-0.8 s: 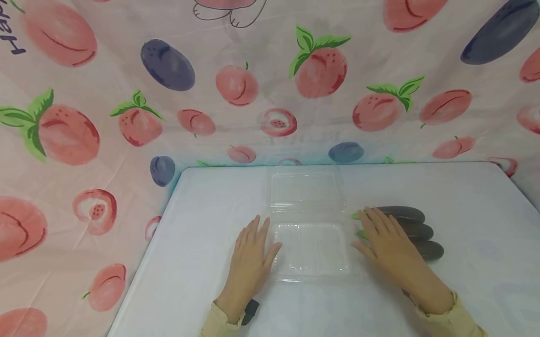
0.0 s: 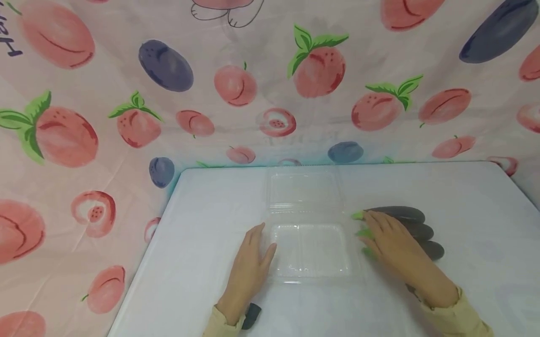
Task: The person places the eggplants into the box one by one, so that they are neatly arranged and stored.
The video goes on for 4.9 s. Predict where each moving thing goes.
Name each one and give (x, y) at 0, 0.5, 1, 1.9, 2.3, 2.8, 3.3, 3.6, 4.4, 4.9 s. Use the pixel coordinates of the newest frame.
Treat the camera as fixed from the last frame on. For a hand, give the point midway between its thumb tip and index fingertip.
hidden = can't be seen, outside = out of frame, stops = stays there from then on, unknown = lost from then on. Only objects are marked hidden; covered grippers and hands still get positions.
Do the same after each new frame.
dark purple eggplant with green stem: (398, 232) (398, 232) (398, 232) (398, 231) (397, 230) (396, 227) (400, 221) (400, 220) (393, 213) (376, 210)
right hand: (362, 225) (367, 224) (370, 228) (373, 231) (373, 229) (372, 226) (377, 222) (377, 221) (371, 213) (358, 216)

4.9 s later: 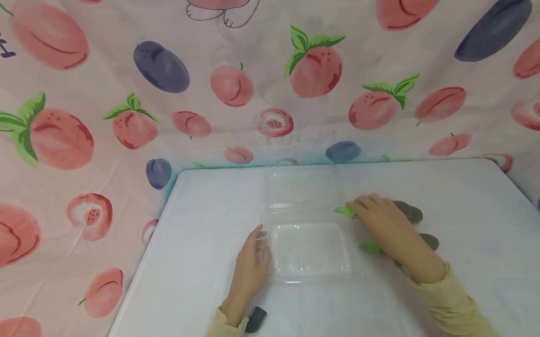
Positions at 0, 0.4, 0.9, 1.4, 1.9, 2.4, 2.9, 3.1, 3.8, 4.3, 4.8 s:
dark purple eggplant with green stem: (374, 210) (362, 210) (346, 211) (335, 211) (328, 212) (323, 214) (317, 217) (315, 220) (310, 226) stops
right hand: (356, 215) (346, 217) (328, 214) (317, 216) (312, 218) (304, 220) (297, 224) (295, 225) (292, 231) stops

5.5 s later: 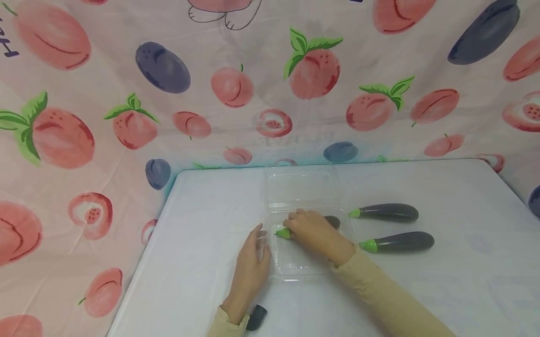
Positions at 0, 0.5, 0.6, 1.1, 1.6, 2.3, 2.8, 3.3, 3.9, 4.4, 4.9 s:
right hand: (290, 232) (296, 229) (297, 229) (307, 227) (318, 226) (339, 223) (350, 226) (364, 230) (374, 239) (374, 247) (376, 249)

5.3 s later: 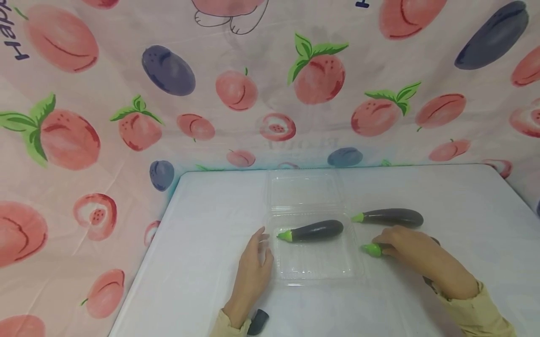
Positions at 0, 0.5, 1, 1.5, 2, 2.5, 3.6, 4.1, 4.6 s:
dark purple eggplant with green stem: (402, 247) (402, 243) (405, 235) (404, 232) (390, 230) (373, 230) (345, 231) (334, 231) (327, 233)
right hand: (378, 251) (379, 247) (384, 240) (380, 237) (365, 235) (350, 233) (324, 237) (317, 239) (309, 240)

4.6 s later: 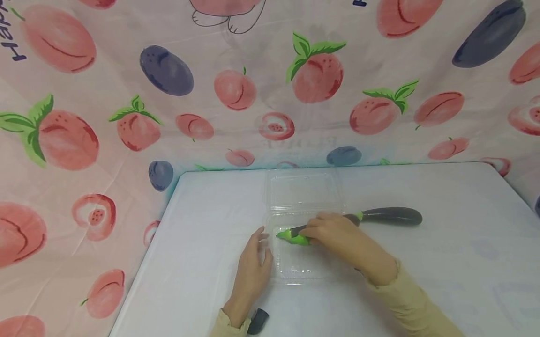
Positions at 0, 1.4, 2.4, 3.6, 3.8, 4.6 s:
dark purple eggplant with green stem: (326, 232) (319, 237) (317, 238) (315, 241) stops
right hand: (308, 239) (300, 245) (299, 245) (295, 245) stops

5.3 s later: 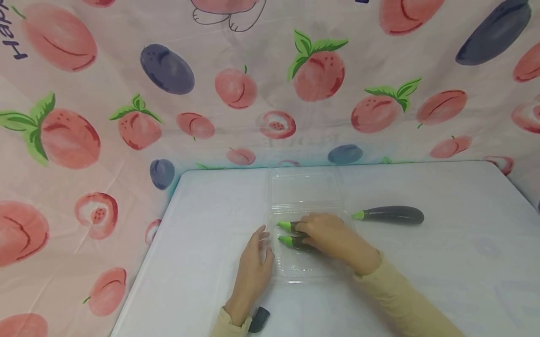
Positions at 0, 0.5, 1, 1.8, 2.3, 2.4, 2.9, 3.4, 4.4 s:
right hand: (303, 239) (317, 233) (327, 227) (339, 221) (341, 219) (344, 217) (351, 213) (356, 209) (365, 211)

